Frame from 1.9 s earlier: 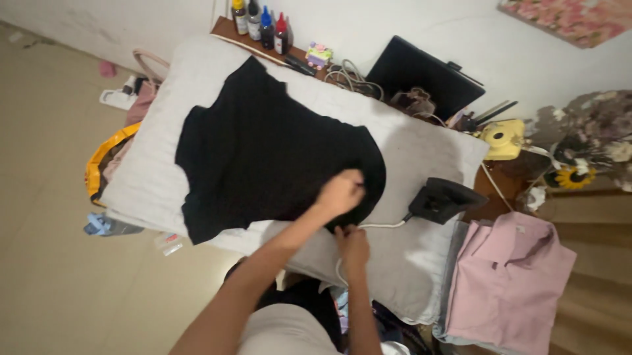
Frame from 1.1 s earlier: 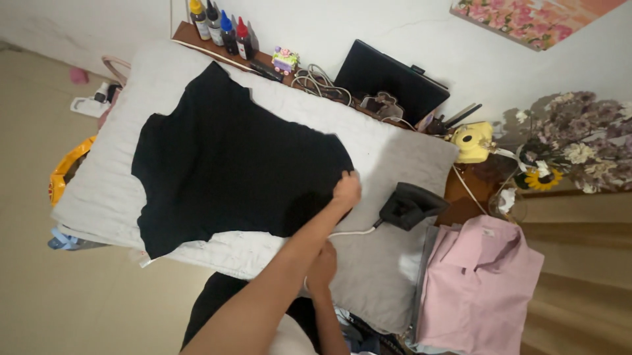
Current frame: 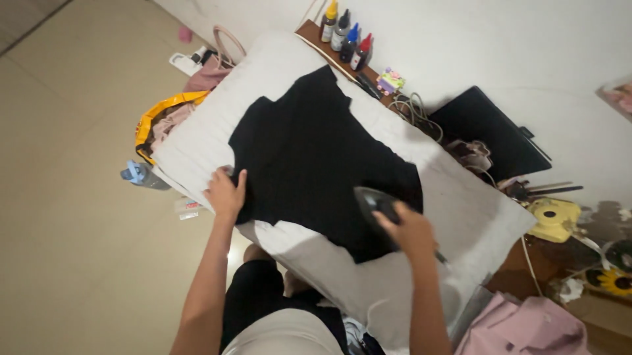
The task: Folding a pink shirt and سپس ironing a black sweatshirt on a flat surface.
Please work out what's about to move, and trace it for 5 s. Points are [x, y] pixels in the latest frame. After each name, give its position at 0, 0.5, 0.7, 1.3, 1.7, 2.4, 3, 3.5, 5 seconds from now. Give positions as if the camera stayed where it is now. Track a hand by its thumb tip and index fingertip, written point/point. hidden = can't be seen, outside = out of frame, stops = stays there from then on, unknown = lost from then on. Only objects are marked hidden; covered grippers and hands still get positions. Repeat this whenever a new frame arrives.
black clothes iron: [382, 212] [373, 184] [350, 192] [343, 149] [307, 126] [293, 111] [279, 113] [274, 115] [269, 178]
left hand: [244, 172]/[226, 169] [230, 158]/[221, 161] [244, 116]/[228, 118] [249, 96]/[244, 107] [243, 89]/[243, 93] [250, 82]/[247, 90] [241, 126]/[233, 129] [236, 137]/[230, 131] [227, 191]/[228, 197]
right hand: [379, 214]/[395, 209] [365, 169]/[383, 177] [346, 181]/[362, 183] [335, 130]/[350, 142] [297, 108]/[312, 115] [281, 94]/[296, 101] [264, 96]/[280, 96] [260, 99]/[275, 106] [254, 171]/[270, 163]

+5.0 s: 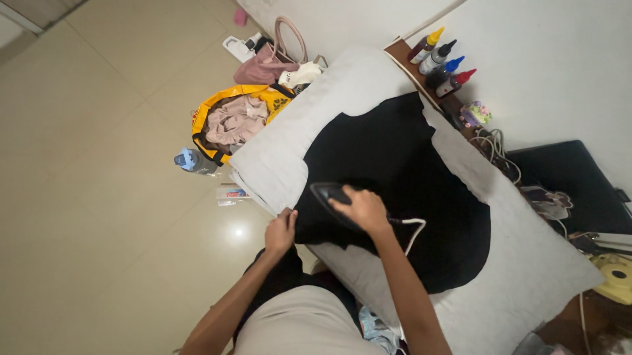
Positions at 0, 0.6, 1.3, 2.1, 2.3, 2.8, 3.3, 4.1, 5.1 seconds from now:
black clothes iron: [338, 203] [360, 225] [321, 230] [344, 257] [375, 223] [386, 162] [402, 140] [412, 130] [426, 208]
left hand: [296, 211]/[292, 215] [298, 235]/[294, 236] [293, 243]/[290, 239] [302, 214]/[292, 203] [329, 222]/[326, 196] [338, 211]/[329, 185] [354, 190]/[347, 157] [351, 185]/[345, 153] [355, 190]/[349, 160]
right hand: [332, 201]/[345, 192] [356, 220]/[364, 218] [314, 235]/[325, 221] [339, 256]/[352, 248] [372, 224]/[387, 218] [386, 148]/[400, 154] [402, 123]/[414, 135] [419, 112]/[430, 123] [426, 196]/[439, 200]

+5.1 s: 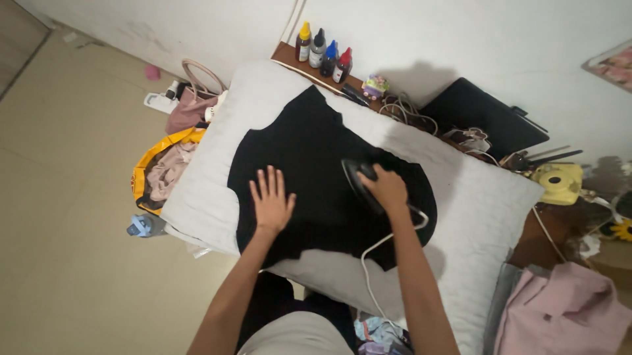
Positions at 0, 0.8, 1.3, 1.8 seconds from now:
black clothes iron: [363, 183] [378, 228] [440, 212] [491, 247]
left hand: [296, 195]/[279, 170] [322, 209]/[309, 183] [317, 210]/[303, 188] [305, 245]/[295, 226]
right hand: [357, 174]/[373, 171] [375, 230]/[383, 221] [443, 191]/[452, 197] [508, 261]/[498, 262]

